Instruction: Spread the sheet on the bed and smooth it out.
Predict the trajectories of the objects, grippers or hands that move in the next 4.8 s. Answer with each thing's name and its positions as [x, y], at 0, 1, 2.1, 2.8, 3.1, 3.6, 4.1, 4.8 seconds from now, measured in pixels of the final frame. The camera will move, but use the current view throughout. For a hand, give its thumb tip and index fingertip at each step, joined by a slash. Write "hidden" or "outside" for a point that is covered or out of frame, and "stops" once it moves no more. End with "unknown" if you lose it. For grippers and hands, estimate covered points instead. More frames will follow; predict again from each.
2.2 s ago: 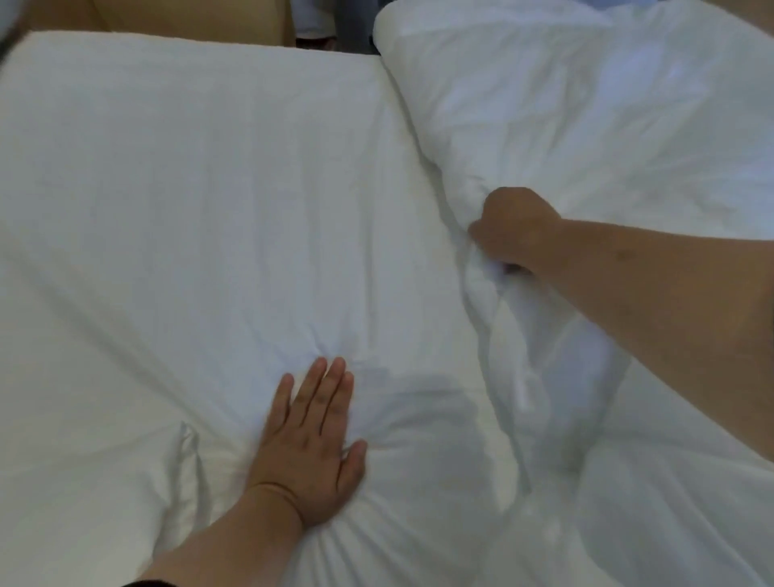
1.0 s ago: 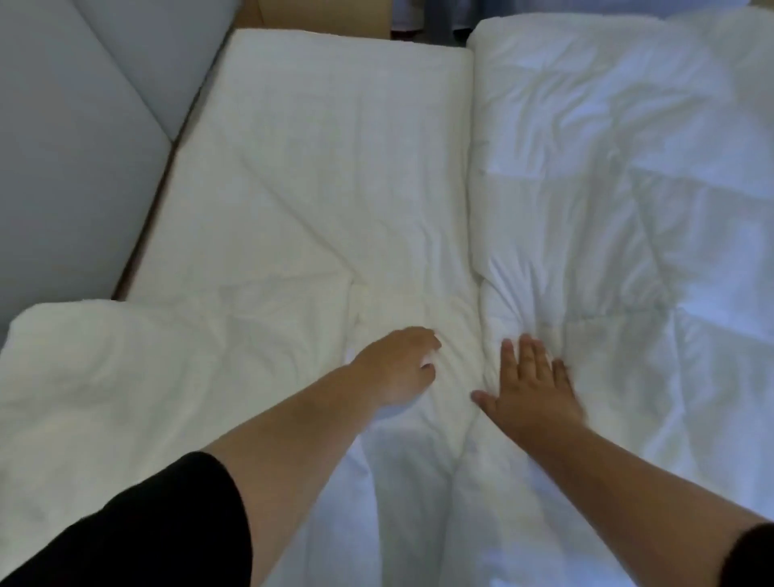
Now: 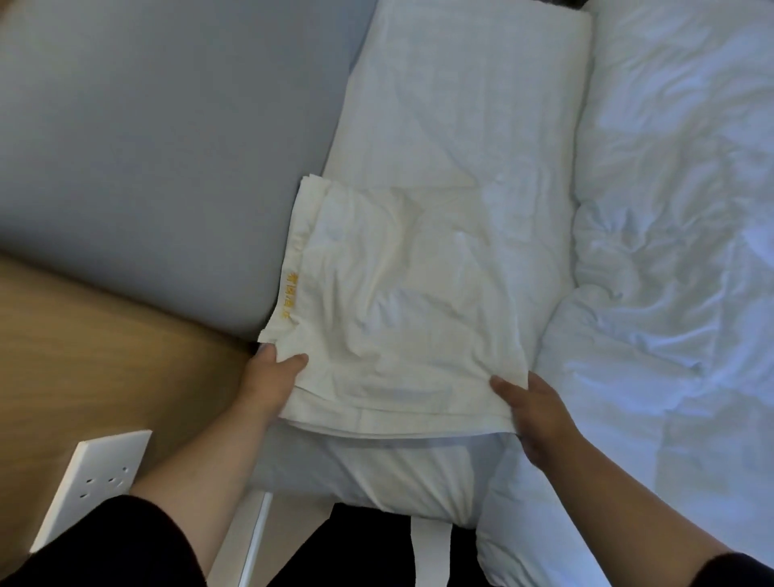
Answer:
white bed sheet: [399, 309] [413, 270] [395, 261] [409, 263] [409, 273] [404, 255] [407, 271] [406, 247]
left hand: [308, 355]/[298, 350] [334, 209]/[333, 217] [316, 325]/[297, 324] [286, 414]/[273, 419] [286, 528]/[279, 546] [295, 479]/[279, 475] [315, 422]/[314, 423] [383, 413]/[364, 431]
right hand: [489, 379]/[492, 371] [560, 265]/[539, 270] [459, 347]/[460, 350] [520, 464]/[525, 479] outside [412, 495]/[415, 450] [348, 464]/[367, 416] [408, 413]/[412, 426]

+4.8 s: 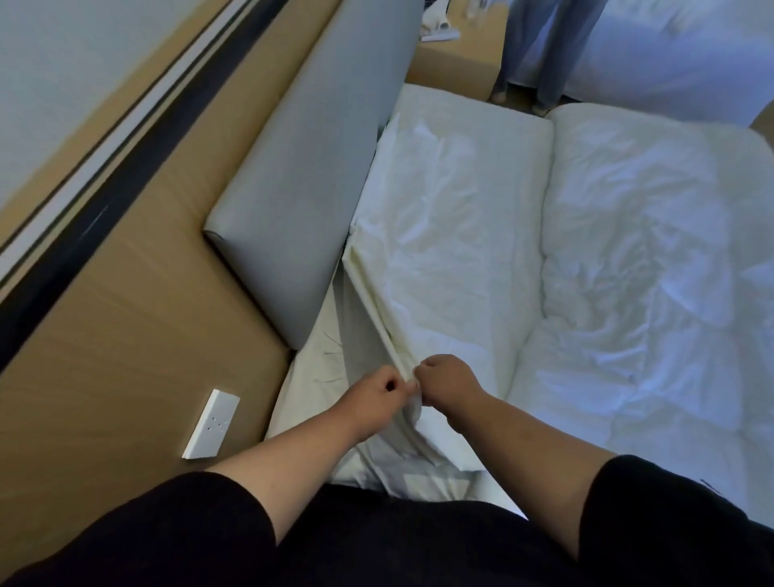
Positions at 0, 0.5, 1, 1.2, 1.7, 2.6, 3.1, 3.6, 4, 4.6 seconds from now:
white bed sheet: [423, 278] [420, 289] [518, 308] [562, 299] [542, 310] [470, 293] [517, 285] [536, 284] [533, 287] [547, 302]
left hand: [411, 382]/[397, 396] [370, 413]/[372, 412] [508, 391]/[510, 389] [570, 395]/[559, 395] [493, 414]/[486, 415] [350, 410]/[350, 423] [507, 363]/[498, 366] [562, 352]/[556, 356] [552, 396]/[524, 380] [554, 389]/[533, 379]
right hand: [428, 382]/[433, 385] [500, 345]/[502, 361] [722, 360]/[708, 374] [766, 474]/[759, 476] [715, 436]/[706, 424] [417, 407]/[422, 394] [500, 338]/[501, 345] [618, 304]/[620, 323] [573, 352]/[572, 353] [748, 314]/[735, 320]

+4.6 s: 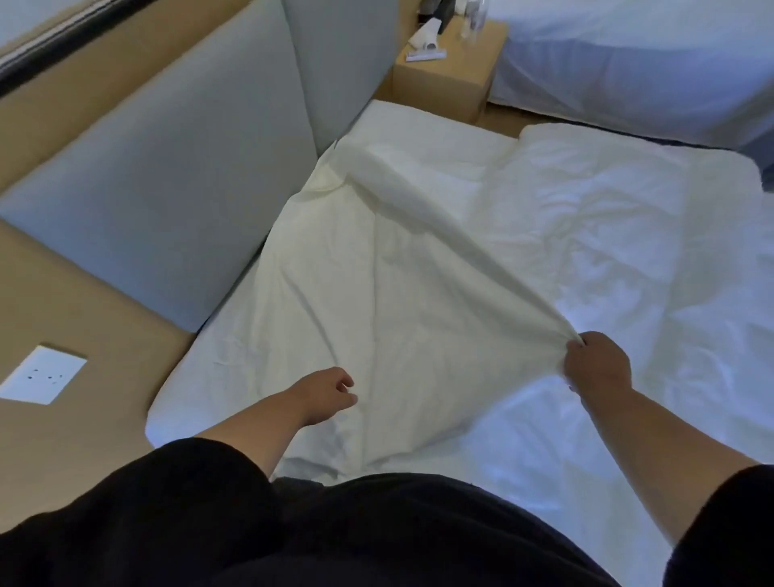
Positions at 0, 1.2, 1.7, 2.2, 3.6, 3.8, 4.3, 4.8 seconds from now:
white bed sheet: [405, 315] [372, 325] [375, 305] [379, 302] [371, 306] stops
left hand: [355, 395]/[349, 385] [244, 416]/[244, 428] [236, 389]/[228, 400] [236, 326]/[238, 354] [158, 368]/[168, 365] [170, 377]/[174, 379] [128, 383]/[126, 387] [103, 456]/[103, 465]
right hand: [578, 348]/[569, 355] [319, 466]/[334, 432] [229, 359]/[227, 380] [239, 358]/[237, 374] [255, 385]/[247, 377] [224, 377]/[233, 362] [212, 386]/[218, 369] [251, 390]/[231, 378]

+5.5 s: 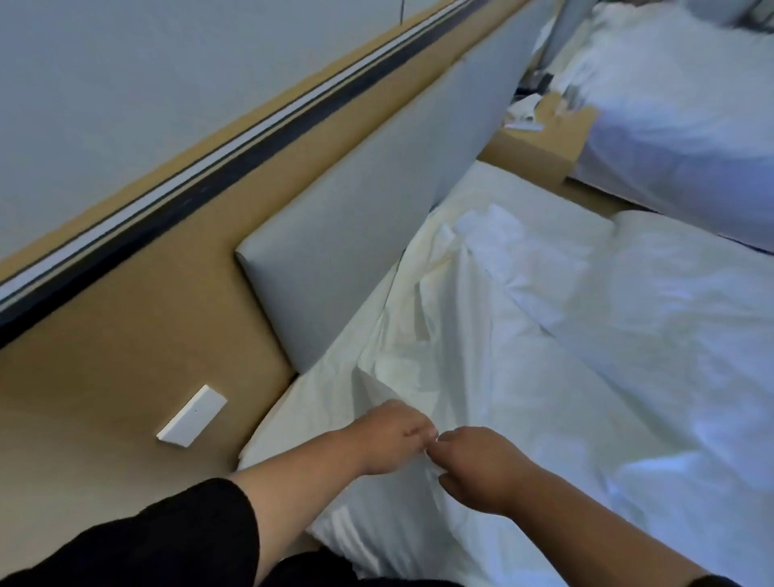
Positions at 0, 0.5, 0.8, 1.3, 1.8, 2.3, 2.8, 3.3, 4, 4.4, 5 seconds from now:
white bed sheet: [496, 375] [505, 380] [505, 380] [560, 377] [660, 423] [591, 382] [512, 347] [538, 356] [613, 390] [614, 389] [698, 454]
left hand: [431, 426]/[421, 449] [476, 449]/[452, 458] [512, 459]/[497, 469] [590, 454]/[583, 464] [582, 444]/[565, 452] [449, 411]/[443, 413] [406, 355]/[398, 348] [440, 327]/[438, 337] [710, 546]/[733, 535] [599, 490]/[610, 456] [686, 529]/[676, 425]
right hand: [444, 466]/[440, 460] [563, 490]/[555, 466] [658, 477]/[698, 468] [726, 453]/[720, 460] outside [581, 427]/[583, 421] [481, 439]/[473, 441] [567, 457]/[558, 457] [698, 467]/[686, 471] outside outside

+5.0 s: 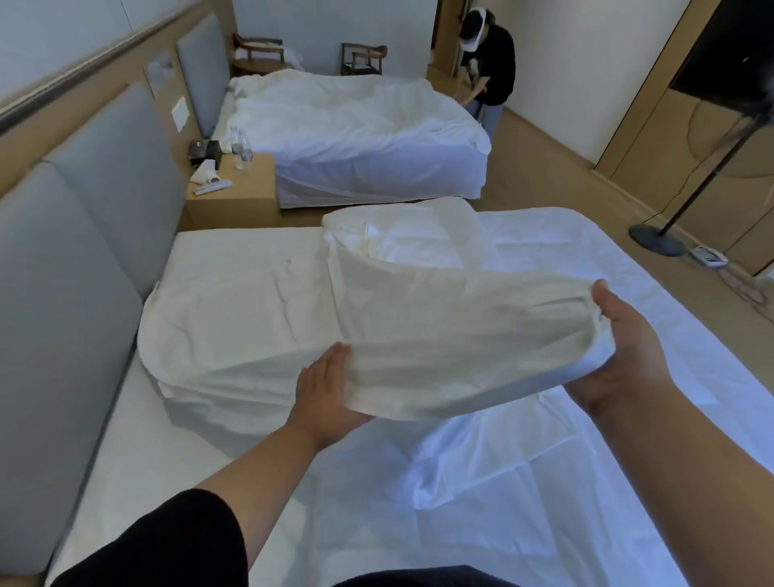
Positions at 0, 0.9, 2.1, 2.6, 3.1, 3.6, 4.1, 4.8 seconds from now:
white bed sheet: [363, 357] [395, 371] [491, 393] [471, 397] [394, 391] [367, 422] [461, 390] [457, 362]
left hand: [376, 410]/[345, 348] [296, 466]/[272, 478] [373, 500]/[379, 535] [514, 474]/[500, 480] [274, 417]/[286, 417] [273, 534]/[255, 536] [390, 407]/[376, 413] [403, 374]/[357, 367]
right hand: [596, 284]/[558, 288] [476, 333]/[464, 340] [576, 347]/[574, 321] [476, 463]/[466, 461] [470, 387]/[454, 382] [457, 426]/[448, 424] [588, 403]/[581, 406] [522, 381]/[558, 378]

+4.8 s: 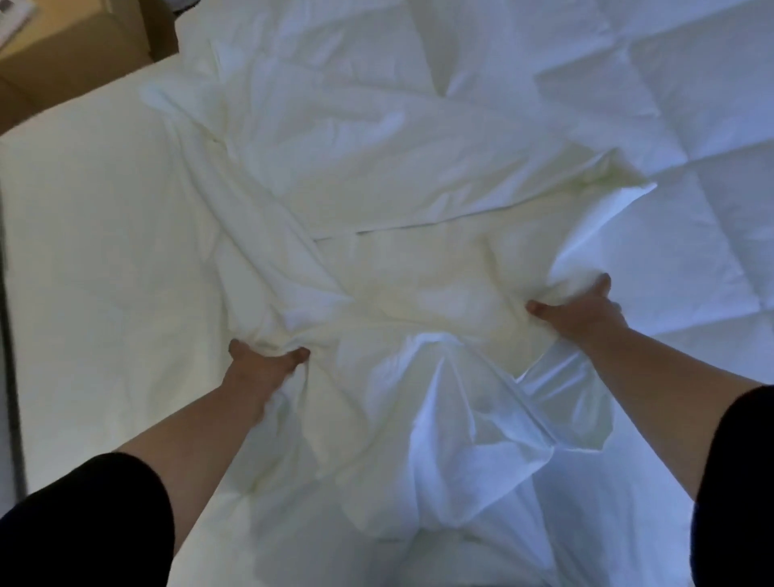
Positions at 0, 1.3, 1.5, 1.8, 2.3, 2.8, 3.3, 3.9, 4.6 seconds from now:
white bed sheet: [405, 303] [288, 357] [309, 336] [325, 325] [332, 330] [161, 425] outside outside outside
left hand: [309, 350]/[245, 345] [274, 429]/[263, 454] [258, 376]/[236, 382] [267, 346]/[212, 331] [264, 348]/[267, 346] [120, 431]/[122, 429] outside outside outside
right hand: [527, 307]/[600, 283] [362, 379]/[375, 396] [417, 326]/[452, 324] [401, 295]/[448, 289] [423, 308]/[434, 311] [173, 396]/[198, 354] outside outside outside

